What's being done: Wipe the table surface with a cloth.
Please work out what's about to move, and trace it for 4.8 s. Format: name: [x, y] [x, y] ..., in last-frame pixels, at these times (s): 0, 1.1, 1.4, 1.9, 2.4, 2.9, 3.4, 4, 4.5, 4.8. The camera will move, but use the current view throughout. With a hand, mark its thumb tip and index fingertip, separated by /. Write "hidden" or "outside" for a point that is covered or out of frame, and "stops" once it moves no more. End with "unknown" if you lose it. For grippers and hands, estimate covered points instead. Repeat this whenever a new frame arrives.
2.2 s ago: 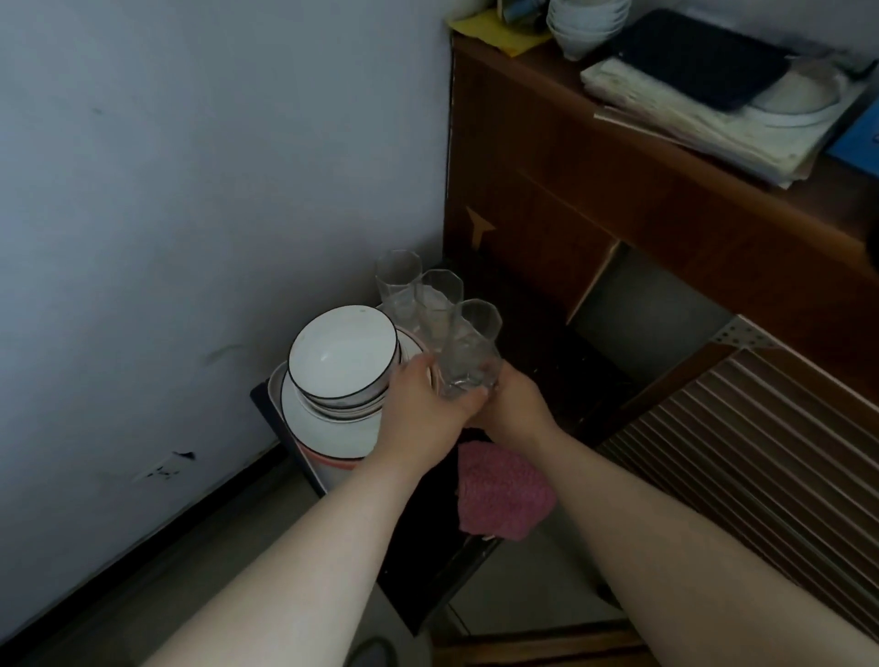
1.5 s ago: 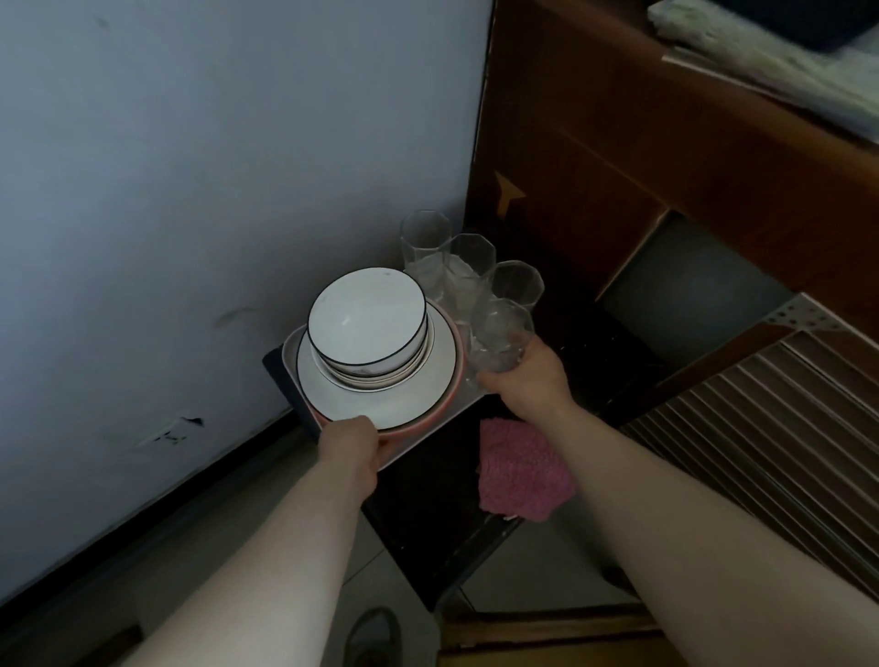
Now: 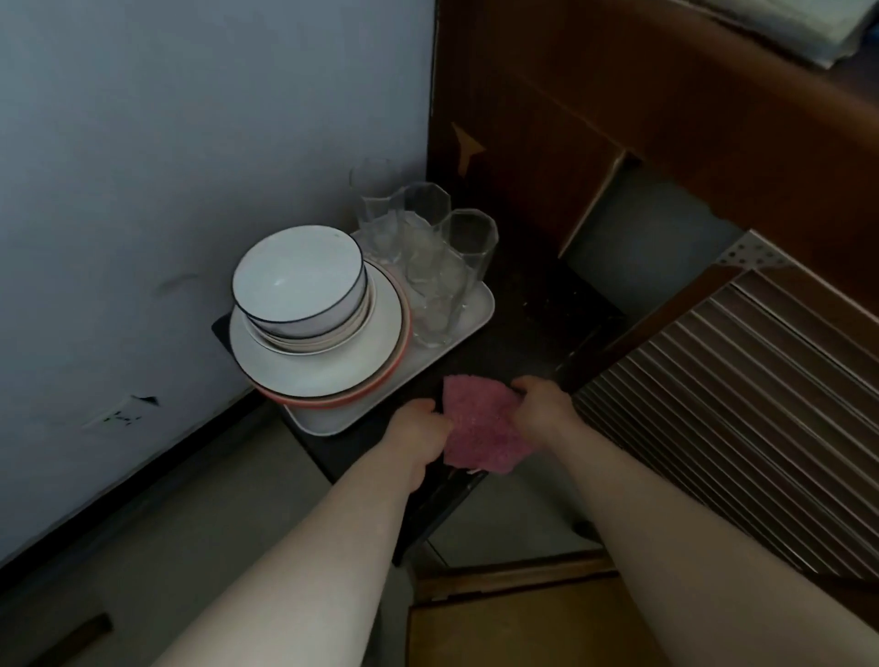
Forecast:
pink cloth: [483, 422] hidden hidden hidden hidden hidden outside hidden outside hidden
left hand: [462, 417]/[428, 403] outside unknown
right hand: [505, 403]/[509, 387] outside unknown

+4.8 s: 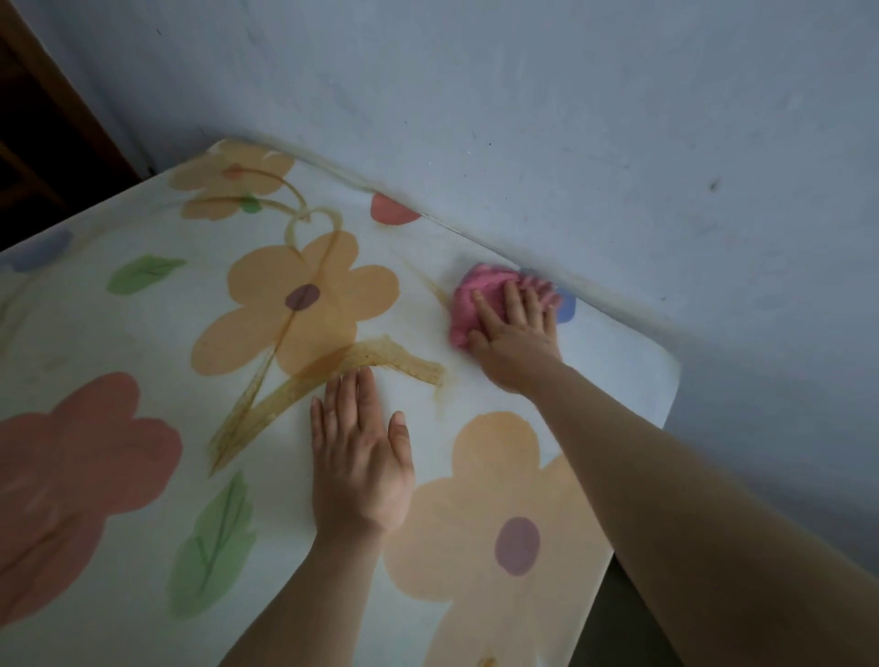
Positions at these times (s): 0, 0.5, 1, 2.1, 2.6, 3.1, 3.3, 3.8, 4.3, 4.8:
pink cloth: [500, 304] [479, 368] [515, 289] [543, 383] [471, 352] [626, 351] [628, 396] [478, 453] [306, 342] [249, 497]
left hand: [391, 414]/[356, 377] [373, 414]/[332, 374] [340, 418]/[304, 368] [356, 444]/[368, 406] [362, 440]/[371, 409] [369, 450]/[373, 410] [368, 446]/[370, 414] [229, 472]/[228, 427] [124, 496]/[137, 459] [124, 477]/[136, 427]
right hand: [470, 328]/[475, 287] [471, 401]/[461, 353] [492, 310]/[506, 272] [526, 426]/[530, 361] [454, 383]/[452, 330] [616, 378]/[637, 337] [601, 426]/[630, 381] [435, 486]/[455, 423] [268, 379]/[275, 327] [233, 563]/[227, 492]

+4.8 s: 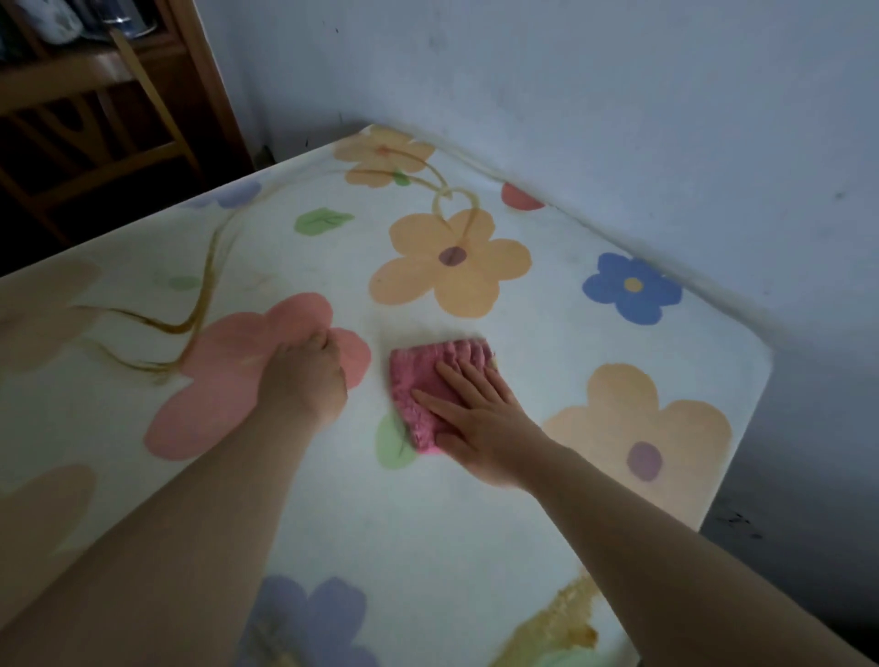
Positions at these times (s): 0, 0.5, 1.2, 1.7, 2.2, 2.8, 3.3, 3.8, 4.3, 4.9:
pink cloth: [439, 389] [548, 362] [540, 224] [439, 244] [502, 198] [433, 197] [518, 232] [598, 268] [551, 311] [614, 368]
left hand: [330, 367]/[332, 335] [357, 347]/[353, 345] [439, 309]/[371, 270] [444, 305]/[372, 262] [422, 293]/[351, 256] [424, 292]/[348, 249] [424, 299]/[355, 260] [486, 364]/[404, 299] [487, 363]/[429, 301] [570, 422]/[479, 337]
right hand: [435, 431]/[414, 388] [517, 382]/[527, 341] [517, 237]/[523, 214] [439, 262]/[426, 239] [485, 209]/[487, 187] [420, 208]/[421, 185] [491, 251]/[502, 224] [578, 284]/[588, 256] [526, 328]/[528, 293] [587, 388]/[586, 347]

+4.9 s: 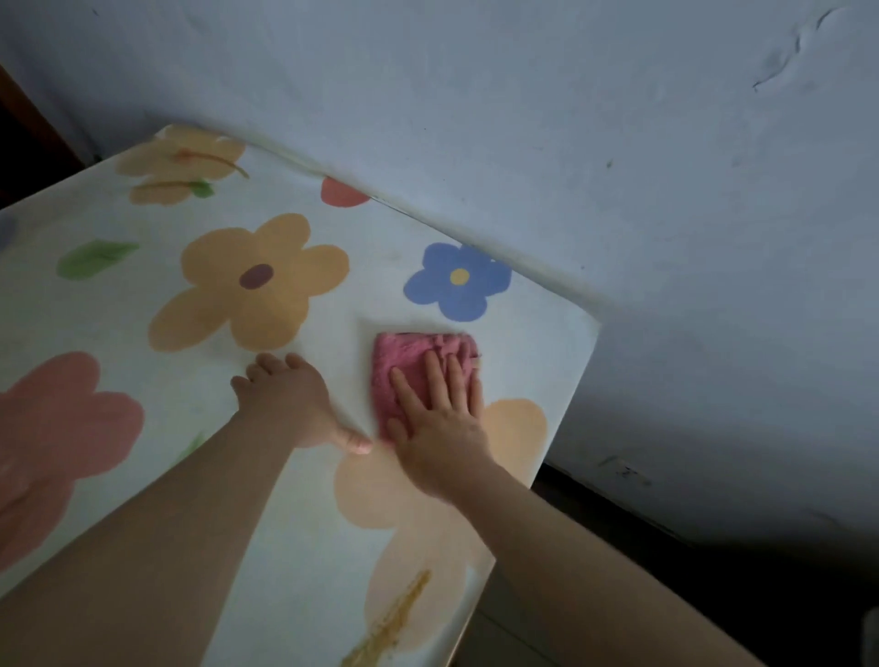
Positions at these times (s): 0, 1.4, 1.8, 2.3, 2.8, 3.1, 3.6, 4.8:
pink cloth: [424, 381] [388, 434] [220, 420] [427, 411] [357, 481] [478, 432] outside outside
left hand: [376, 452]/[285, 368] [153, 641]/[56, 510] [162, 638]/[83, 515] [160, 645]/[55, 512] outside/[128, 559] outside/[122, 549] outside outside
right hand: [391, 411]/[398, 361] [342, 469]/[365, 408] [179, 472]/[183, 411] [417, 449]/[416, 395] [357, 523]/[344, 458] [457, 470]/[459, 414] outside/[320, 639] outside

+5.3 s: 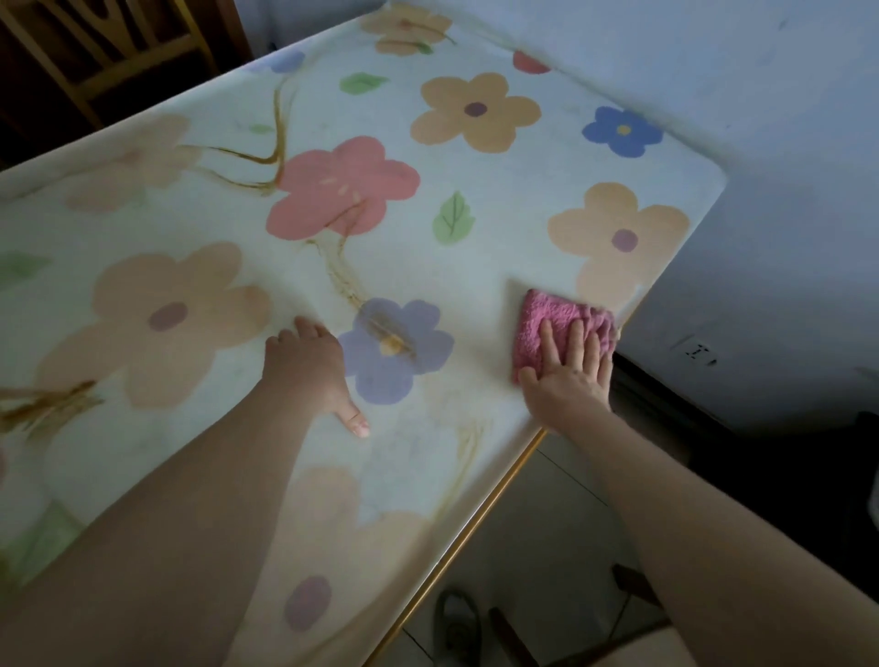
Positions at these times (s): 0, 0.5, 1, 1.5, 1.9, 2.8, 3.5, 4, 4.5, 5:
pink cloth: [563, 337] [441, 437] [383, 309] [487, 363] [404, 458] [316, 457] [279, 621] [102, 631] outside outside
left hand: [373, 436]/[314, 324] [260, 451]/[222, 337] [259, 458]/[226, 341] [254, 463]/[223, 336] [254, 467]/[220, 334] [166, 524]/[166, 375] [111, 580]/[131, 455] outside outside outside
right hand: [527, 366]/[549, 316] [385, 466]/[428, 403] [334, 331]/[364, 285] [454, 393]/[478, 339] [349, 496]/[383, 421] [281, 506]/[327, 428] [211, 649]/[291, 557] outside/[110, 596] outside outside/[226, 648]

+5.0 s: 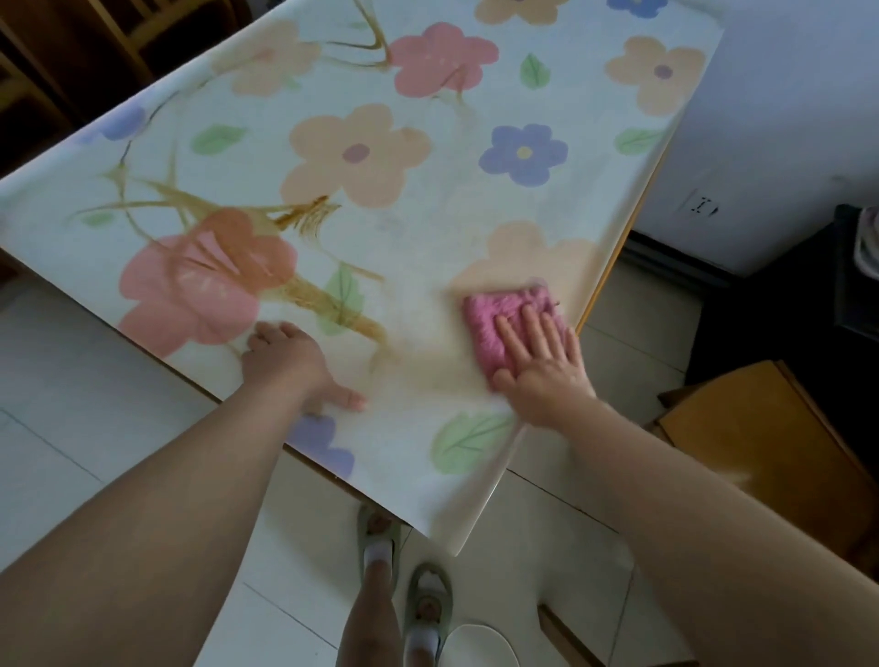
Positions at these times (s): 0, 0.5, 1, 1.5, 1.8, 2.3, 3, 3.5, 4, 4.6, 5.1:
pink cloth: [515, 334] [444, 433] [479, 332] [328, 289] [317, 347] [390, 394] [420, 433] [344, 346] [202, 306] [309, 327] [347, 210]
left hand: [371, 404]/[274, 319] [375, 404]/[276, 318] [303, 394]/[243, 310] [263, 384]/[197, 300] [244, 391]/[176, 305] [242, 396]/[178, 348] [244, 398]/[174, 348] [183, 353]/[111, 305] [125, 319]/[95, 283] [139, 316]/[92, 279] [139, 326]/[87, 259]
right hand: [496, 368]/[499, 311] [425, 505]/[423, 440] [438, 365]/[461, 306] [287, 321]/[306, 266] [285, 395]/[299, 334] [340, 428]/[364, 365] [407, 487]/[406, 415] [304, 373]/[322, 310] [165, 345]/[169, 290] [291, 357]/[308, 299] [309, 228]/[337, 193]

